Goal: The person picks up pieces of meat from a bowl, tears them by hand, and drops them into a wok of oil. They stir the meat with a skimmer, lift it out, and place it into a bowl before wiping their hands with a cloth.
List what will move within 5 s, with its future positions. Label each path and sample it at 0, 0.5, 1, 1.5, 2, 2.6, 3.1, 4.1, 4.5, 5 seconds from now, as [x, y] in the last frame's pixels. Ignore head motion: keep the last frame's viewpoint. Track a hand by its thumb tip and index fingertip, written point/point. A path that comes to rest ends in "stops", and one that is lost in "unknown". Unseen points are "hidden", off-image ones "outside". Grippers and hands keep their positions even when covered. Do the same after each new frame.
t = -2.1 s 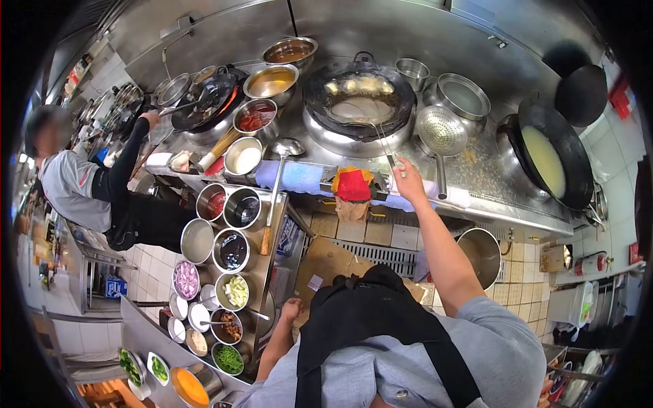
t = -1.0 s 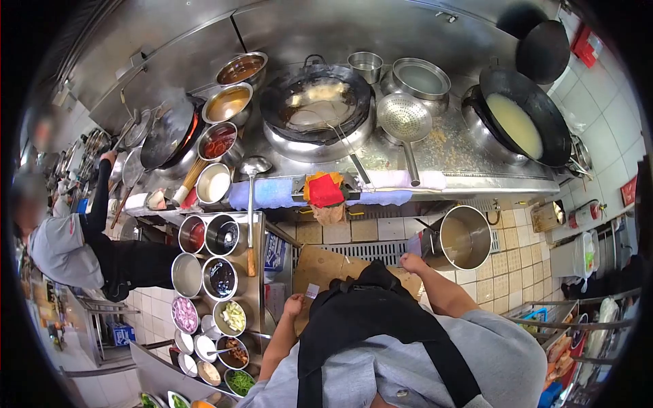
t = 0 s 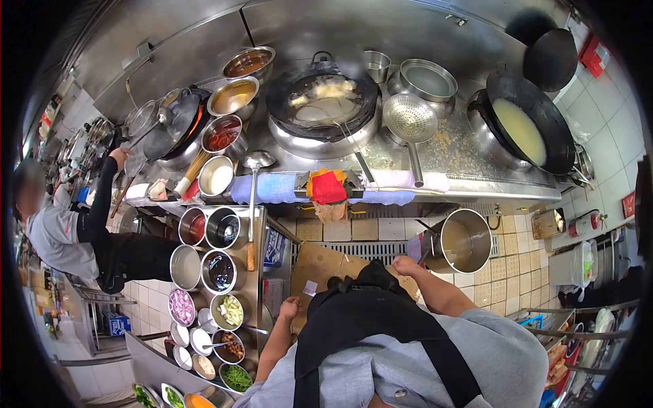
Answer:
wire mesh skimmer: [328, 112] [328, 112] [328, 112] [328, 112] [328, 112] [328, 112] [328, 112] [328, 112] [328, 112] [321, 91]
left hand: [298, 297]/[300, 297] [299, 297]/[300, 297] [302, 298]/[304, 297] [321, 278]/[323, 276] [321, 283]/[323, 284] [322, 282]/[318, 278] [322, 273]/[320, 274] [323, 269]/[326, 274] [322, 270]/[325, 274] [322, 280]/[324, 285]
right hand: [393, 263]/[393, 265] [392, 264]/[392, 265] [393, 255]/[393, 255] [410, 233]/[408, 235] [416, 239]/[415, 240] [412, 237]/[410, 238] [414, 240]/[414, 242] [415, 238]/[415, 239] [371, 185]/[378, 176] [369, 124]/[370, 118]

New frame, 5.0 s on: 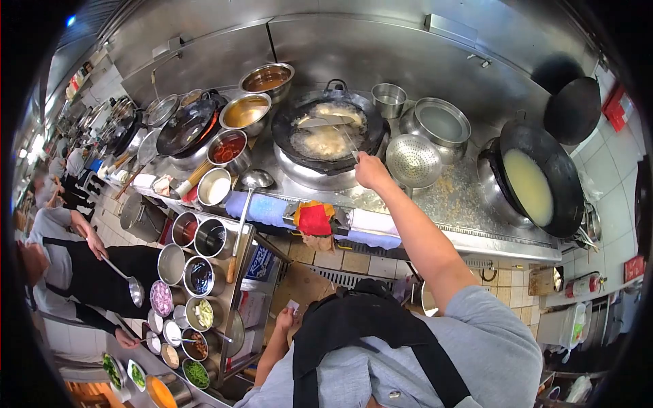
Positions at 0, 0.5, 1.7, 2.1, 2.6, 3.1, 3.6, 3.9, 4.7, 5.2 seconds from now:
wire mesh skimmer: [325, 121] [327, 138] [334, 132] [332, 127] [331, 141] [332, 144] [331, 144] [330, 141] stops
right hand: [359, 167]/[362, 160] [360, 198]/[364, 187] [362, 189]/[366, 175] [355, 185]/[358, 170] [366, 204]/[367, 187] [366, 207]/[369, 191] [365, 209]/[367, 192] [368, 198]/[370, 181] [362, 186]/[363, 173] [367, 193]/[369, 179]

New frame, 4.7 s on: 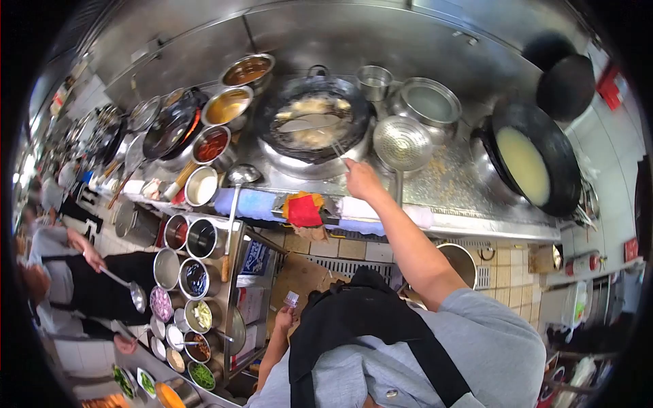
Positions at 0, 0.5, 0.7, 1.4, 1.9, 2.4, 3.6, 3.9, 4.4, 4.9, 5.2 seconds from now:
wire mesh skimmer: [310, 123] [312, 128] [311, 129] [303, 130] [303, 129] [309, 126] [303, 114] [304, 125] [320, 87] [313, 87] [294, 98]
small batch of pale fried pieces: hidden hidden hidden hidden hidden hidden hidden hidden hidden [291, 106] [275, 115]
left hand: [292, 306]/[294, 307] [293, 298]/[293, 298] [293, 299]/[294, 299] [295, 302]/[296, 303] [294, 301]/[295, 303] [293, 299]/[293, 299] [294, 298]/[293, 298] [295, 301]/[295, 301] [290, 298]/[291, 298] [286, 313]/[288, 314] [289, 322]/[293, 324]
right hand: [347, 175]/[348, 160] [353, 181]/[355, 166] [354, 181]/[354, 165] [349, 177]/[350, 165] [348, 179]/[350, 165] [353, 178]/[355, 164] [346, 167]/[345, 153] [355, 179]/[354, 163] [386, 147]/[383, 134] [345, 122]/[342, 121] [320, 133]/[314, 135]

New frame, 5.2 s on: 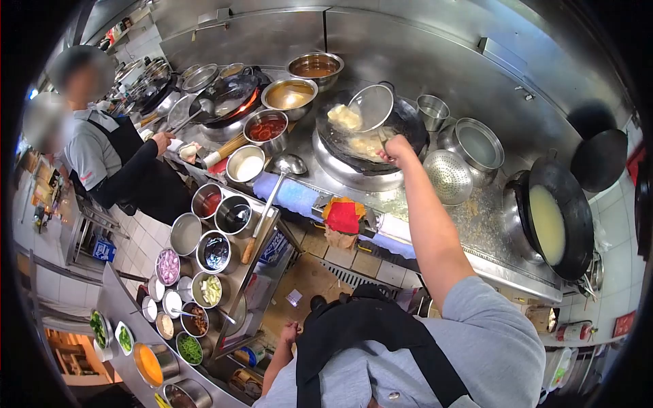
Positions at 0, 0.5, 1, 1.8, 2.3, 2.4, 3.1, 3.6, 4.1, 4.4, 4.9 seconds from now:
wire mesh skimmer: [370, 108] [361, 127] [358, 130] [478, 140] [453, 179] [453, 177] [463, 164] [335, 68] [241, 66] [241, 73] [241, 66]
small batch of pale fried pieces: [345, 117] [334, 126] [343, 134] [476, 143] [449, 180] [450, 176] [457, 161] [334, 69] [244, 72] [244, 80] [228, 104]
left hand: [294, 319]/[297, 322] [287, 302]/[288, 303] [304, 310]/[305, 313] [331, 284]/[327, 286] [376, 265]/[371, 252] [377, 268]/[370, 254] [323, 291]/[321, 290] [275, 309]/[277, 310] [266, 325]/[269, 328] [271, 322]/[274, 324] [266, 317]/[270, 319]
right hand: [386, 147]/[379, 148] [398, 171]/[397, 169] [405, 177]/[403, 174] [501, 224]/[498, 216] [468, 248]/[467, 246] [469, 247]/[467, 244] [481, 243]/[482, 238] [381, 144]/[378, 140] [254, 94]/[254, 92] [249, 94]/[247, 94] [254, 90]/[255, 90]

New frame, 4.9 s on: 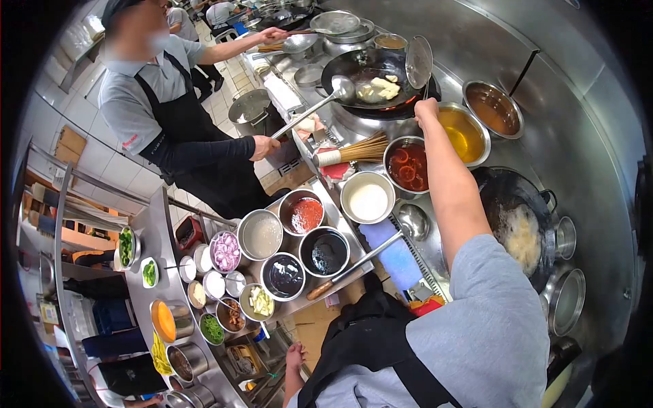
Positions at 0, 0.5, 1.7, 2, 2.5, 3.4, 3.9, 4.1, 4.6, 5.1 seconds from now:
wire mesh skimmer: [418, 62] [486, 83] [548, 289] [529, 294] [540, 303] [522, 281] [530, 264] [529, 256] [532, 286] [538, 272]
left hand: [299, 342]/[302, 343] [297, 330]/[299, 332] [334, 354]/[334, 352] [320, 355]/[320, 357] [328, 345]/[329, 342] [318, 338]/[319, 335] [310, 331]/[312, 328] [311, 329]/[314, 327] [309, 327]/[310, 326] [315, 317]/[317, 318]
right hand: [421, 105]/[421, 104] [484, 127]/[483, 122] [513, 334]/[516, 327] [512, 338]/[512, 337] [511, 370]/[518, 359] [491, 355]/[496, 345] [502, 337]/[509, 325] [505, 330]/[511, 319] [503, 362]/[510, 350] [499, 351]/[504, 340]

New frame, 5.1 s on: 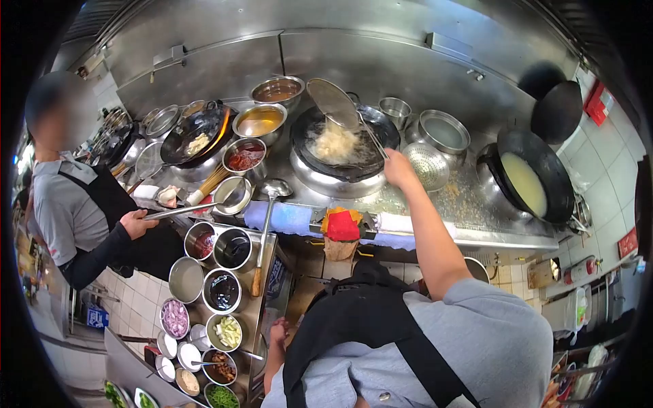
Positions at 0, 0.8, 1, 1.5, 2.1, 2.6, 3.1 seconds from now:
wire mesh skimmer: [334, 104] [344, 100] [330, 117] [367, 115] [345, 129] [356, 127] [364, 116]
left hand: [284, 319]/[287, 321] [285, 325]/[288, 325] [290, 326]/[291, 325] [293, 333]/[294, 334] [284, 327]/[287, 327] [291, 338]/[293, 338] [289, 326]/[289, 327]
right hand: [386, 163]/[382, 157] [391, 159]/[385, 151] [380, 161]/[376, 156] [398, 163]/[396, 158] [384, 171]/[383, 168] [399, 178]/[397, 175] [403, 168]/[401, 163]

